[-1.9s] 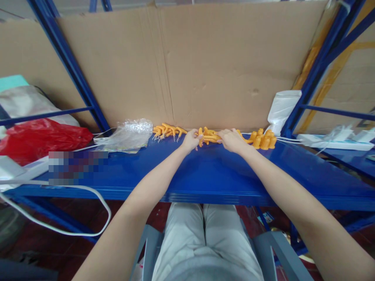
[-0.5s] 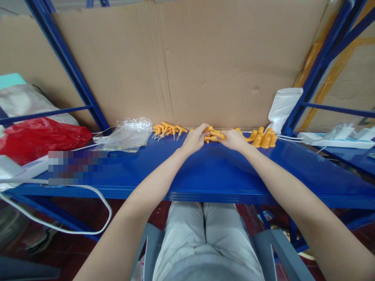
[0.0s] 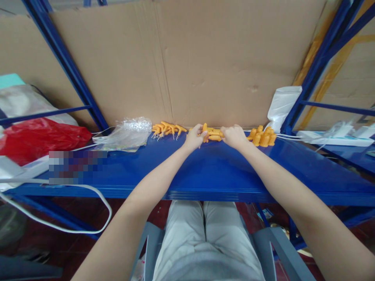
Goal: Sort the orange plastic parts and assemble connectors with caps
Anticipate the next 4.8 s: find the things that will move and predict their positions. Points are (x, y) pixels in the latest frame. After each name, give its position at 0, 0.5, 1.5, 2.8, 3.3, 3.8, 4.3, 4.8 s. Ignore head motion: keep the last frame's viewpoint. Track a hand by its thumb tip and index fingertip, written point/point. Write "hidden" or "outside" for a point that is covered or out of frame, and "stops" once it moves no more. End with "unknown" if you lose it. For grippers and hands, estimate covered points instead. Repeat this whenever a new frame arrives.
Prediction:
orange T-handle corkscrew: (209, 133) (202, 133) (193, 132) (200, 134) (202, 132) (205, 129) (214, 126) (211, 127)
orange plastic cap: (222, 133) (223, 133) (244, 134) (246, 139) stops
left hand: (207, 132)/(207, 130) (199, 129)/(199, 132) (192, 127)/(193, 129) (200, 129)/(199, 132) (197, 127)/(198, 131) (200, 128)/(201, 129) (213, 143)/(214, 145) (212, 139)/(212, 140)
right hand: (222, 134)/(221, 132) (221, 135)/(223, 132) (237, 135)/(238, 137) (203, 150)/(196, 139) (202, 156)/(196, 138) (204, 150)/(199, 132) (209, 143)/(207, 127) (210, 144)/(207, 127)

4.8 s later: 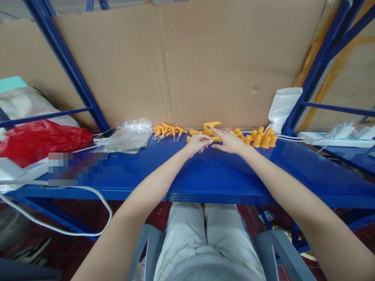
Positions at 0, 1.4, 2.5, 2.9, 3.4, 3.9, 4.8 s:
orange T-handle corkscrew: (212, 128) (177, 129) (182, 130) stops
orange plastic cap: hidden (194, 133) (194, 133) (195, 134) (195, 130) (204, 129) (213, 139)
left hand: (213, 140)/(213, 142) (178, 137)/(181, 135) (183, 134)/(182, 134) (194, 138)/(195, 133) (197, 133)/(195, 130) (206, 131)/(205, 127) (207, 129)/(210, 137)
right hand: (211, 145)/(208, 128) (210, 148)/(205, 139) (211, 149)/(205, 139) (211, 148)/(204, 140) (211, 149)/(205, 142) (209, 143)/(205, 136) (212, 139)/(203, 130)

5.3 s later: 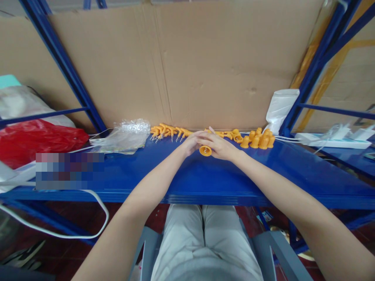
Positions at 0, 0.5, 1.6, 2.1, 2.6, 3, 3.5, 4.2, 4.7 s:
orange T-handle corkscrew: (205, 143) (205, 125) (203, 132) stops
orange plastic cap: (205, 150) (217, 134) (220, 133) (219, 133) (218, 130) (218, 133) (218, 136) (216, 131) (218, 131)
left hand: (208, 135)/(212, 134) (199, 124)/(199, 123) (201, 136)/(201, 131) (202, 135)/(201, 132) (203, 135)/(200, 133) (201, 135)/(201, 133) (199, 134)/(201, 131) (201, 133)/(200, 132) (204, 133)/(201, 134)
right hand: (204, 147)/(191, 142) (212, 136)/(207, 128) (217, 136)/(214, 132) (218, 135)/(214, 131) (219, 132)/(216, 131) (219, 135)/(216, 133) (215, 139)/(211, 134) (218, 133)/(214, 131) (221, 132)/(215, 131)

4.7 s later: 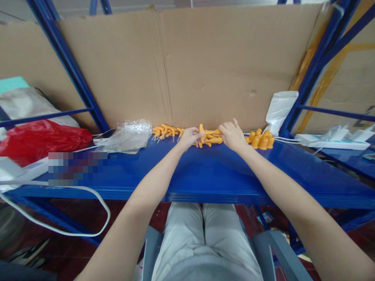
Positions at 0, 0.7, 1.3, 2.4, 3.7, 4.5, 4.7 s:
orange T-handle corkscrew: (205, 132) (207, 133) (205, 132) (208, 134) (198, 133) stops
orange plastic cap: (218, 132) (218, 136) (217, 133) (221, 135) (232, 131) (252, 140) (252, 140)
left hand: (204, 133)/(202, 135) (202, 136)/(203, 134) (203, 135)/(204, 133) (209, 132)/(206, 133) (197, 130)/(195, 132) (199, 128)/(195, 133) (200, 127)/(196, 133)
right hand: (221, 133)/(216, 132) (217, 139)/(211, 135) (220, 135)/(213, 133) (224, 135)/(223, 134) (226, 132)/(228, 131) (252, 143)/(249, 141) (251, 140)/(249, 136)

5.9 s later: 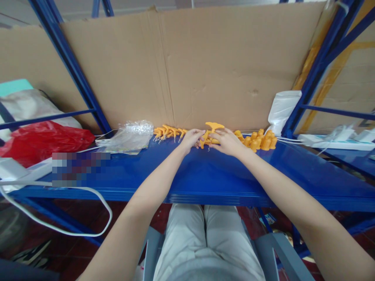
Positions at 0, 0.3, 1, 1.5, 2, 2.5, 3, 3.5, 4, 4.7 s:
orange T-handle corkscrew: (214, 128) (220, 128) (202, 116) (178, 132) stops
left hand: (206, 130)/(204, 134) (215, 147)/(214, 148) (201, 134)/(200, 134) (179, 135)/(180, 133) (178, 134)/(178, 133) (183, 134)/(180, 131) (183, 132)/(183, 128) (205, 137)/(205, 137) (203, 132)/(202, 135) (202, 130)/(200, 134)
right hand: (210, 145)/(207, 137) (214, 141)/(212, 134) (213, 142)/(207, 133) (213, 146)/(207, 142) (219, 145)/(218, 137) (217, 145)/(219, 141) (216, 144)/(214, 139) (213, 144)/(212, 141) (216, 139)/(214, 135) (212, 142)/(211, 137)

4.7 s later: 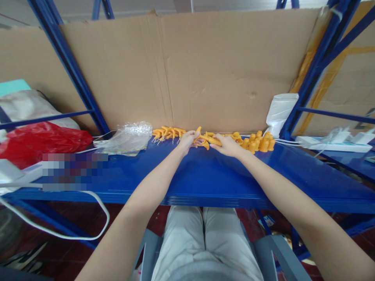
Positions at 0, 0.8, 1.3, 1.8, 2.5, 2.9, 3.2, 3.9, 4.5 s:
orange T-handle corkscrew: (201, 136) (205, 134) (205, 134) (204, 134) (192, 132) (193, 132) (193, 133) (197, 133) (202, 134)
orange plastic cap: (216, 142) (219, 135) (219, 135) (220, 135) (232, 134) (237, 136) stops
left hand: (201, 132)/(199, 135) (203, 135)/(204, 136) (202, 134)/(203, 136) (202, 133)/(201, 136) (190, 125)/(190, 131) (191, 125)/(191, 130) (192, 126)/(191, 130) (196, 130)/(196, 133) (200, 131)/(200, 134)
right hand: (211, 144)/(210, 139) (221, 134)/(218, 134) (217, 137)/(214, 133) (223, 135)/(218, 132) (228, 135)/(229, 130) (233, 140)/(232, 134) (237, 142)/(232, 136) (211, 142)/(203, 133) (203, 155)/(196, 141)

